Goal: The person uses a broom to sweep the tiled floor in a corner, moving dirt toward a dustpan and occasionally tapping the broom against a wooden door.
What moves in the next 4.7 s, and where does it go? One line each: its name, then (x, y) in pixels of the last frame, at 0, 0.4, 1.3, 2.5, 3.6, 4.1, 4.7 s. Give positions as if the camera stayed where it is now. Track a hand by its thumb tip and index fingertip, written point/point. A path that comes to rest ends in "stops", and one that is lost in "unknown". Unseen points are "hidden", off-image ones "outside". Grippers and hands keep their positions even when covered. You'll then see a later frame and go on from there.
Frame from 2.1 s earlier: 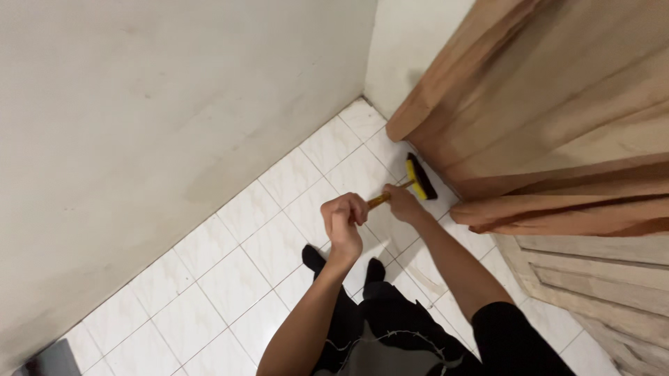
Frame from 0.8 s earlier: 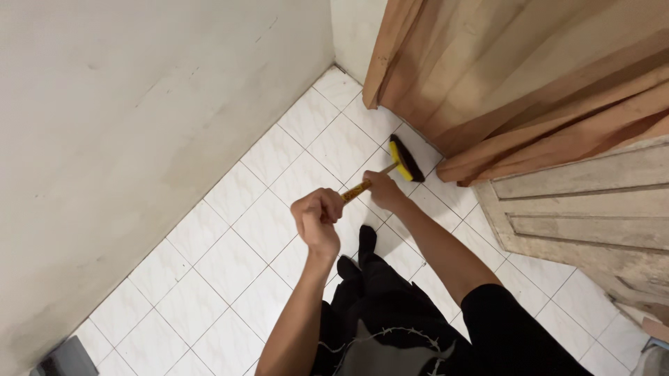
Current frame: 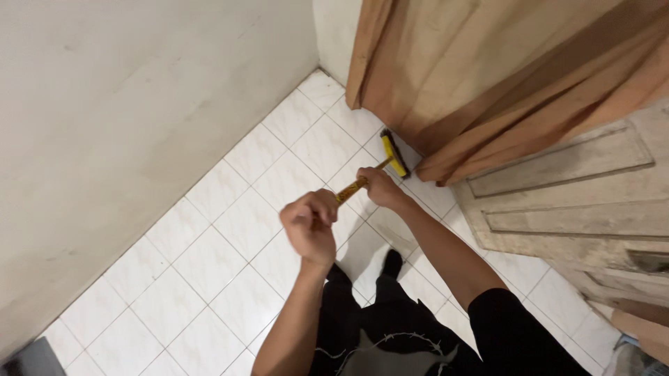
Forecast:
yellow broom with black bristles: (354, 187) (388, 191) (416, 189) (383, 242) (409, 245) (397, 259) (450, 232)
left hand: (291, 208)/(321, 225) (376, 205)/(378, 224) (407, 212)/(416, 226) (366, 285)/(376, 296) (407, 283)/(410, 297) (402, 326)/(416, 327) (463, 265)/(464, 282)
right hand: (366, 182)/(361, 182) (389, 190)/(382, 190) (409, 187)/(406, 189) (387, 229)/(379, 230) (407, 229)/(398, 230) (381, 242)/(380, 244) (437, 222)/(428, 222)

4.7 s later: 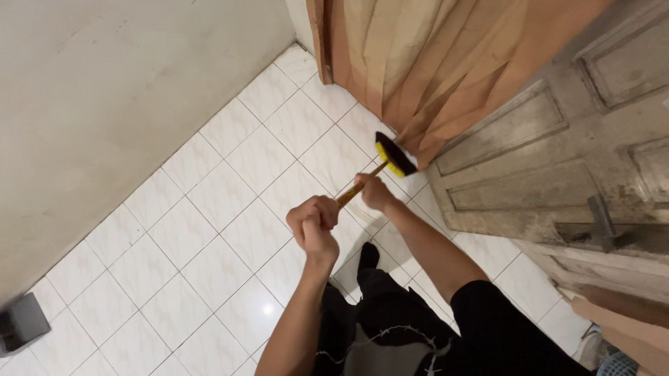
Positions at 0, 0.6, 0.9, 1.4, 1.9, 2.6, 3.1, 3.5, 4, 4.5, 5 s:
yellow broom with black bristles: (353, 191) (306, 212) (335, 194) (320, 217) (288, 230) (308, 221) (295, 216) (341, 204) (272, 231) (338, 218) (304, 238)
left hand: (314, 209)/(321, 228) (246, 230)/(272, 249) (245, 249)/(286, 246) (273, 237)/(292, 250) (167, 293)/(222, 289) (244, 250)/(258, 264) (183, 272)/(231, 274) (294, 236)/(310, 249) (185, 258)/(227, 272) (262, 267)/(299, 266) (241, 267)/(261, 285)
right hand: (366, 189)/(357, 188) (317, 206)/(316, 209) (357, 181)/(348, 186) (338, 212)/(331, 211) (314, 214)/(311, 219) (331, 214)/(321, 212) (324, 204)/(319, 207) (362, 197)/(351, 185) (289, 222)/(290, 223) (360, 201)/(352, 188) (322, 228)/(320, 220)

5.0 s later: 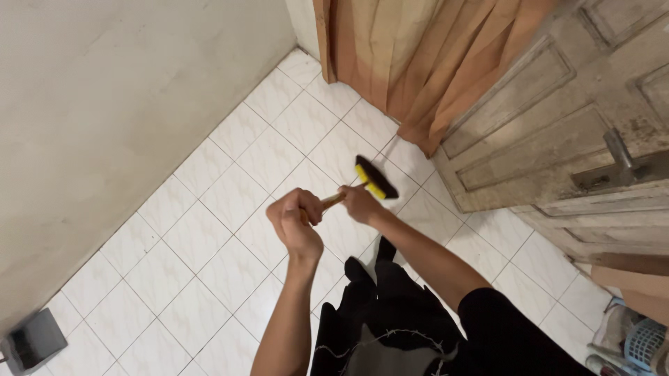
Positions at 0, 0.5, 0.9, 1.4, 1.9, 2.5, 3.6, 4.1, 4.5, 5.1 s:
yellow broom with black bristles: (334, 200) (350, 191) (387, 190) (394, 215) (433, 194) (411, 210) (526, 187) (552, 177) outside (655, 119)
wooden door leaf with metal handle: (573, 104) (573, 104) (573, 104) (573, 104) (573, 104) (573, 104) (573, 104) outside (667, 44) outside
left hand: (292, 200)/(308, 223) (291, 213)/(321, 223) (364, 219)/(375, 231) (398, 233)/(404, 246) (451, 215)/(453, 228) (419, 224)/(421, 230) (643, 153)/(656, 145) (661, 137)/outside outside (646, 133)/(655, 123)
right hand: (344, 201)/(341, 195) (356, 186)/(357, 186) (391, 182)/(389, 184) (381, 210)/(381, 206) (417, 189)/(415, 188) (395, 206)/(386, 196) (648, 177)/outside (623, 180)/(652, 147) (625, 175)/(636, 144) (658, 155)/(653, 121)

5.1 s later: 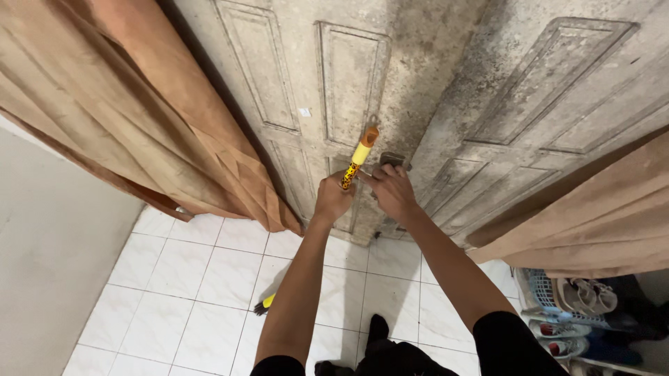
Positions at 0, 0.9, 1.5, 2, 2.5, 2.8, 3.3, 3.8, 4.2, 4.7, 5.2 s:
yellow broom with black bristles: (350, 174) (356, 166) (358, 162) (356, 163) (326, 181) (287, 214) (256, 291) (230, 353) (240, 323) (254, 323) (238, 341)
wooden door leaf with metal handle: (332, 104) (328, 100) (326, 97) (322, 100) (344, 165) stops
left hand: (351, 186)/(354, 176) (355, 177)/(353, 168) (358, 176)/(354, 164) (356, 171)/(355, 154) (336, 175)/(334, 176) (302, 199)/(301, 200) (199, 306)/(199, 320) (185, 375)/outside (183, 375)/outside (217, 354)/(226, 373) outside
right hand: (381, 189)/(359, 171) (382, 174)/(363, 166) (380, 172)/(364, 166) (390, 175)/(364, 159) (364, 195)/(350, 174) (288, 251)/(284, 233) (289, 280)/(280, 281) (252, 337)/(247, 337) (264, 303)/(264, 305) (273, 310)/(268, 312) (255, 326)/(260, 325)

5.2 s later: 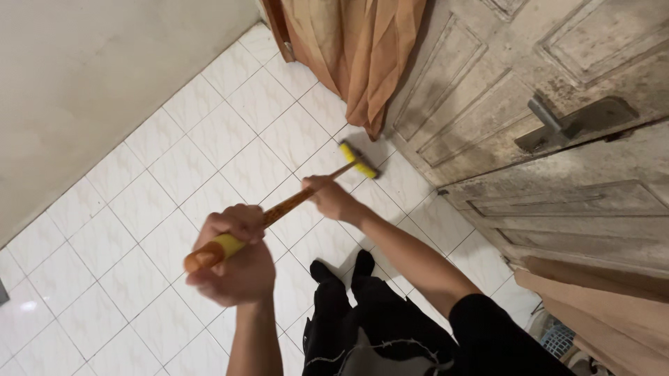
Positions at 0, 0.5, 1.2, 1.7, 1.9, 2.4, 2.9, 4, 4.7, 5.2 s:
yellow broom with black bristles: (298, 198) (318, 213) (271, 257) (295, 260) (255, 277) (340, 249) (314, 263) (296, 254) (235, 269) (257, 233)
left hand: (189, 274)/(245, 244) (255, 237)/(269, 255) (135, 335)/(172, 343) (222, 312)/(228, 328) (151, 332)/(168, 356) (275, 303)/(288, 319) (236, 331)/(259, 349) (187, 333)/(218, 352) (120, 339)/(141, 357) (168, 294)/(178, 307)
right hand: (308, 193)/(312, 197) (336, 202)/(331, 204) (312, 233)/(303, 236) (326, 241)/(319, 239) (289, 254)/(283, 253) (364, 232)/(356, 230) (332, 243)/(324, 243) (320, 233)/(313, 236) (271, 249)/(264, 252) (294, 211)/(286, 212)

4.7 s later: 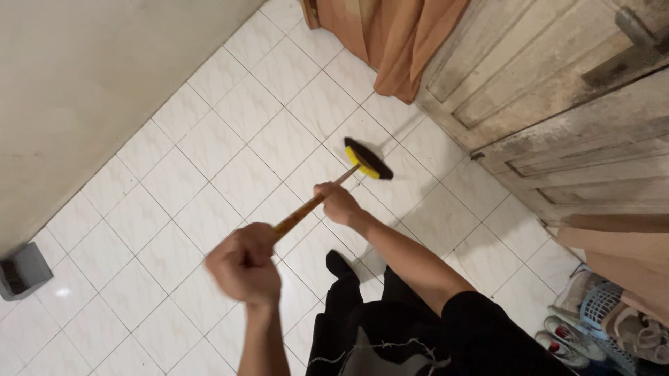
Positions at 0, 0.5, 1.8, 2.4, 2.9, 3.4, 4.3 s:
yellow broom with black bristles: (308, 207) (322, 175) (337, 192) (308, 184) (325, 188) (190, 199) (217, 158)
left hand: (234, 249)/(251, 269) (261, 218)/(269, 233) (283, 215)/(287, 234) (200, 220)/(235, 234) (255, 221)/(280, 233) (21, 247)/(80, 258) (100, 162)/(133, 178)
right hand: (327, 200)/(321, 202) (345, 164)/(338, 165) (360, 185)/(353, 186) (335, 179)/(328, 176) (350, 180)/(344, 181) (239, 190)/(234, 192) (254, 163)/(254, 164)

